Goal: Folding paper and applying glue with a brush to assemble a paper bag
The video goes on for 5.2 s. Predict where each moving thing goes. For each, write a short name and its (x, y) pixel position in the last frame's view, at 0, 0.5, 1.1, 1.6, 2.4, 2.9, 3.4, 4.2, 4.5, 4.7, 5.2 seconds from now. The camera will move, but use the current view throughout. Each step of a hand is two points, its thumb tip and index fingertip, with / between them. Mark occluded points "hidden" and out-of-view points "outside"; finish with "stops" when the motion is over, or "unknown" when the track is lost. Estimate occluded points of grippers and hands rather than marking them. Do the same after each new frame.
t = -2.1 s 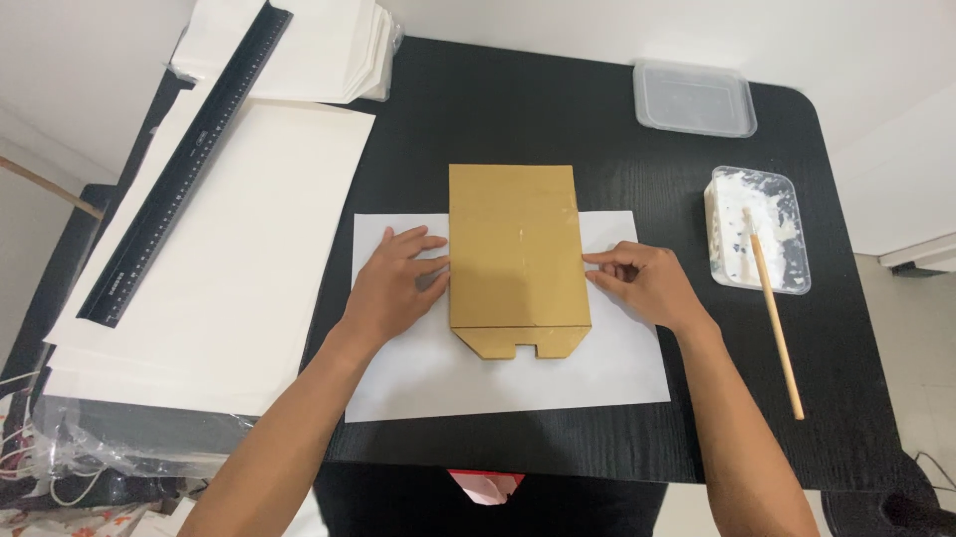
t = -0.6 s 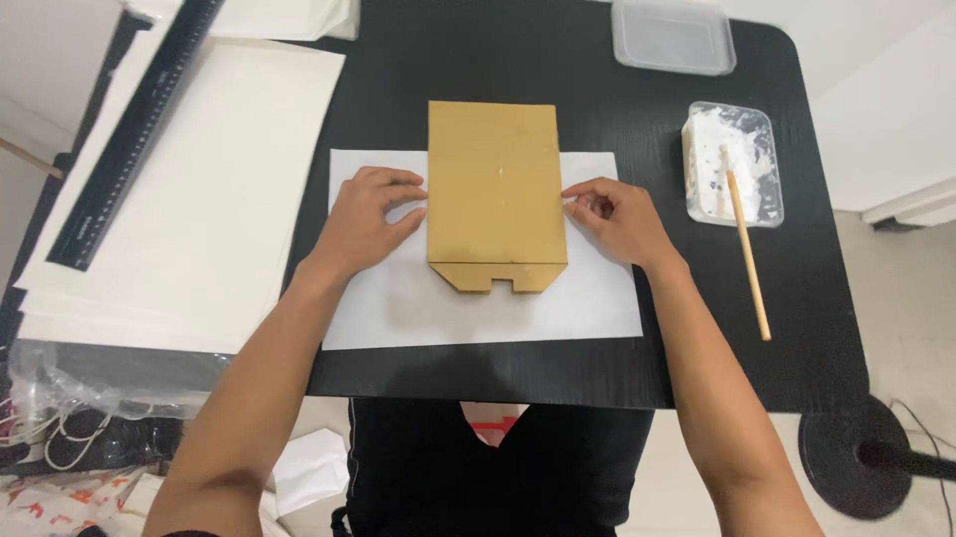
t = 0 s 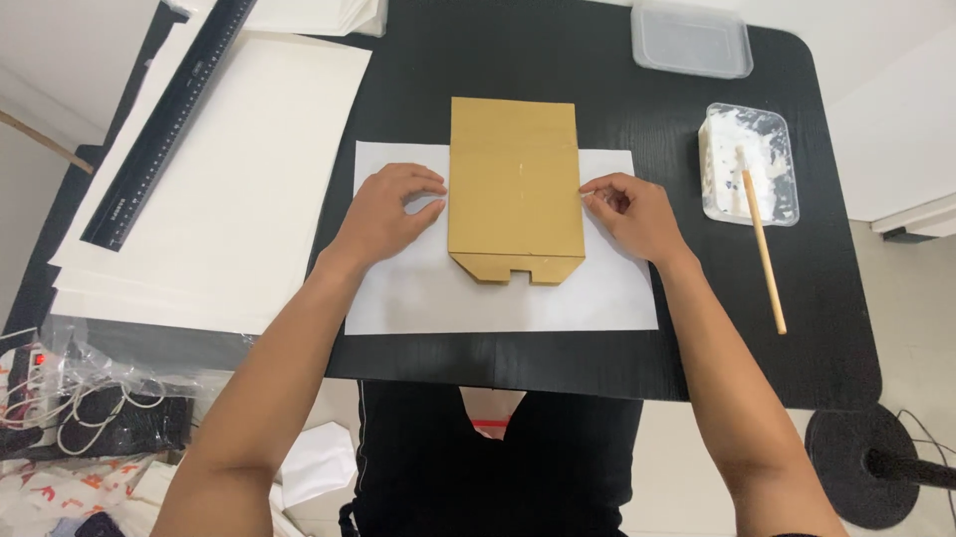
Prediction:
left hand: (441, 205)/(445, 195) (448, 290)/(455, 282) (468, 465)/(461, 475) (496, 409)/(496, 431) (496, 418)/(502, 423) (529, 490)/(516, 506) outside (450, 181)/(449, 168) (453, 183)/(453, 164) (455, 190)/(458, 164) (462, 186)/(465, 164)
right hand: (590, 201)/(586, 193) (592, 282)/(585, 280) (532, 458)/(541, 476) (506, 410)/(506, 428) (505, 426)/(505, 404) (494, 452)/(484, 474) (589, 213)/(579, 224) (593, 194)/(590, 179) (590, 192)/(586, 175) (590, 190)/(590, 173) (603, 185)/(592, 156)

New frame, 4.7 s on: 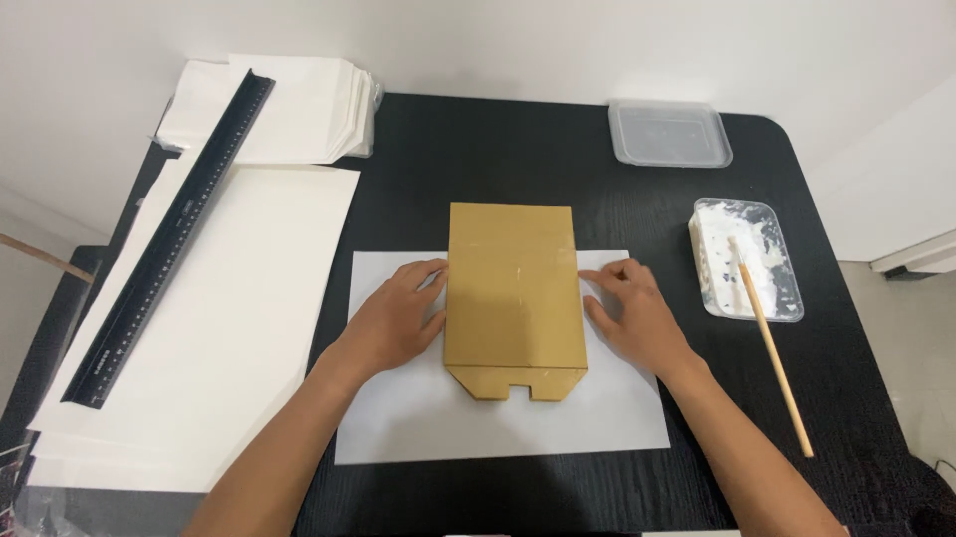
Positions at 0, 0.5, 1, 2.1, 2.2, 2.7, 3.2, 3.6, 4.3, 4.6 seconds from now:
right hand: (585, 298)/(583, 276) (598, 293)/(583, 261) (617, 296)/(597, 265) (587, 305)/(579, 268) stops

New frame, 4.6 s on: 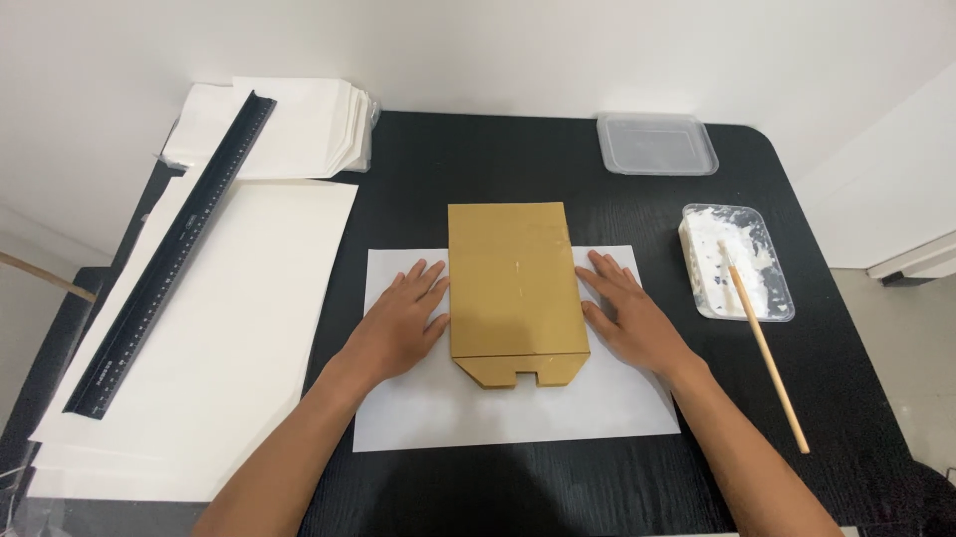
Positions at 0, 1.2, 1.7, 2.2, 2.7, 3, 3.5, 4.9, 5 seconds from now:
white paper sheet: (509, 342) (509, 342) (511, 340) (528, 344) (559, 347) (558, 344) (555, 345) (520, 344) (519, 343)
left hand: (450, 314)/(448, 282) (448, 315)/(447, 284) (415, 306)/(399, 258) (433, 291)/(416, 285) (550, 308)/(512, 294) (554, 316)/(528, 285) (506, 319)/(515, 307) (508, 319)/(521, 292) (506, 320)/(520, 294)
right hand: (584, 305)/(573, 270) (582, 307)/(576, 281) (583, 308)/(575, 282) (584, 309)/(576, 282) (584, 312)/(576, 284) (584, 310)/(576, 283) (599, 301)/(613, 260) (515, 319)/(525, 309) (516, 318)/(524, 308)

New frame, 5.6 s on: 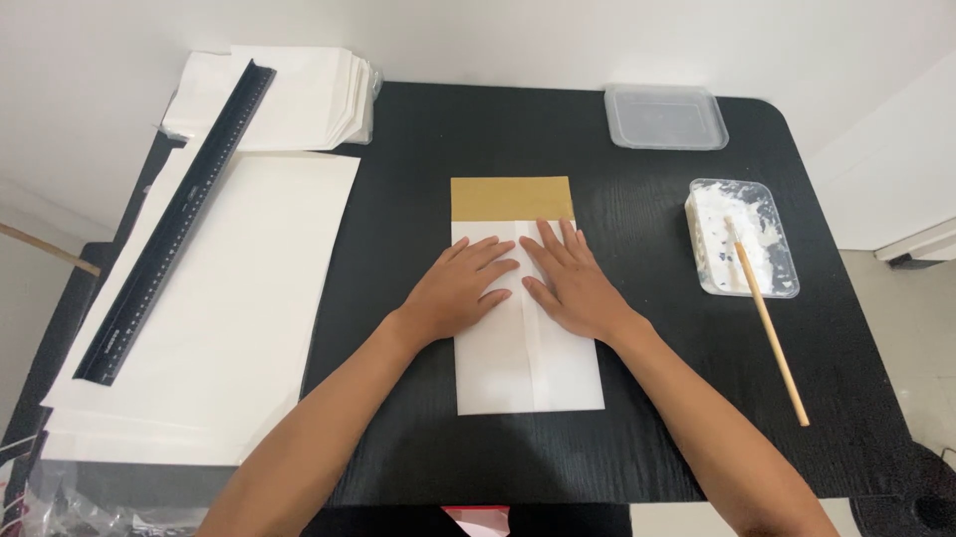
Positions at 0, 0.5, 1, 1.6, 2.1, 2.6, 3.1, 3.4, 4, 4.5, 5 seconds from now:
left hand: (510, 292)/(517, 266) (511, 292)/(511, 262) (510, 292)/(503, 261) (497, 290)/(500, 264) (494, 292)/(495, 266) (423, 326)/(466, 318) (423, 379)/(462, 374) (430, 432)/(464, 439) (483, 285)/(505, 276) (494, 291)/(522, 287) (493, 286)/(525, 284)
right hand: (523, 280)/(520, 244) (541, 273)/(538, 232) (539, 283)/(546, 239) (541, 282)/(546, 239) (534, 282)/(525, 247) (539, 282)/(516, 253) (537, 281)/(515, 254) (539, 282)/(516, 255) (535, 281)/(524, 241) (542, 293)/(578, 255) (550, 400)/(595, 342)

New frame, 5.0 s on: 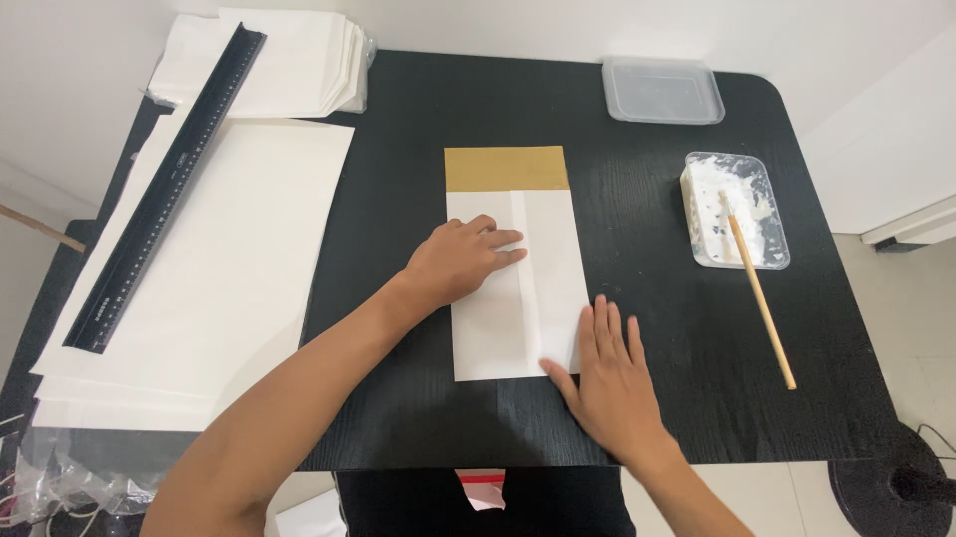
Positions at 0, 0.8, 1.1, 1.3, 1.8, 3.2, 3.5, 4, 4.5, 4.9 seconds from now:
left hand: (487, 255)/(519, 254) (482, 251)/(521, 253) (483, 248)/(510, 243) (469, 245)/(467, 226) (472, 251)/(479, 235) (459, 260)/(460, 231) (460, 286)/(473, 259) (450, 407)/(462, 389) (483, 259)/(506, 253) (488, 262)/(522, 259)
right hand: (543, 365)/(587, 309) (564, 393)/(555, 360) (553, 252)/(548, 213) (538, 241)/(534, 208) (530, 245)/(524, 213) (527, 253)/(513, 227) (526, 252)/(511, 226) (525, 254)/(513, 229) (530, 254)/(518, 217) (556, 271)/(580, 232)

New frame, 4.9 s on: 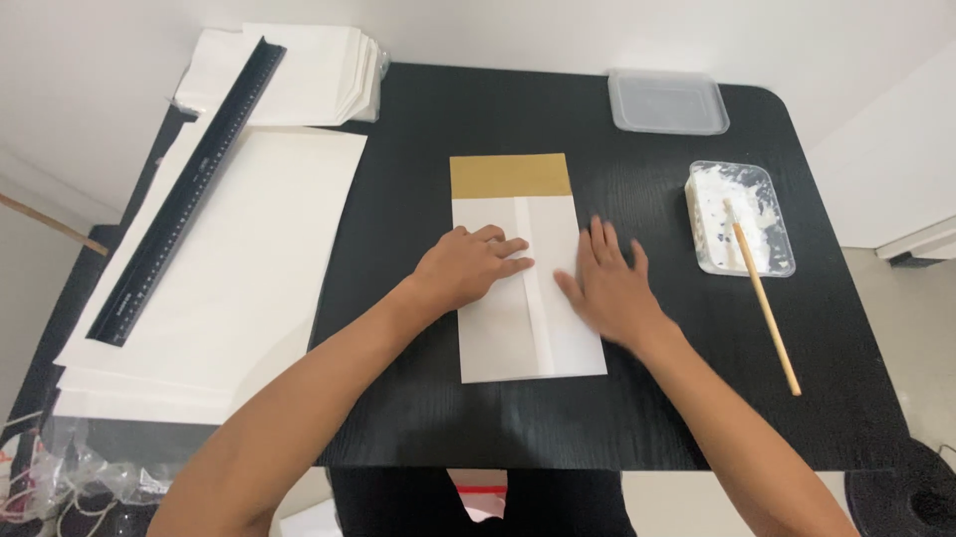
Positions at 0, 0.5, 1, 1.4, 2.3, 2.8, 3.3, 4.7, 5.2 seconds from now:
brown cardboard template: (518, 237) (518, 237) (518, 237) (518, 237) (489, 241) (448, 255) (449, 253) (448, 261) (447, 262)
white paper sheet: (524, 285) (521, 288) (523, 292) (557, 285) (540, 287) (515, 273) stops
wooden glue brush: (760, 297) (760, 297) (760, 297) (760, 297) (760, 297) (825, 225) (836, 140) (828, 162) (844, 162)
left hand: (491, 269)/(524, 267) (486, 266)/(528, 265) (484, 262)/(534, 257) (491, 249)/(524, 238) (540, 254)/(538, 225) (500, 246)/(489, 224) stops
right hand: (557, 278)/(581, 241) (567, 411)/(596, 352) (555, 424)/(564, 370) (610, 415)/(639, 362) (729, 346)/(797, 319) (785, 216)/(788, 214) (794, 152)/(784, 155) (794, 172)/(773, 173) (791, 173)/(772, 172)

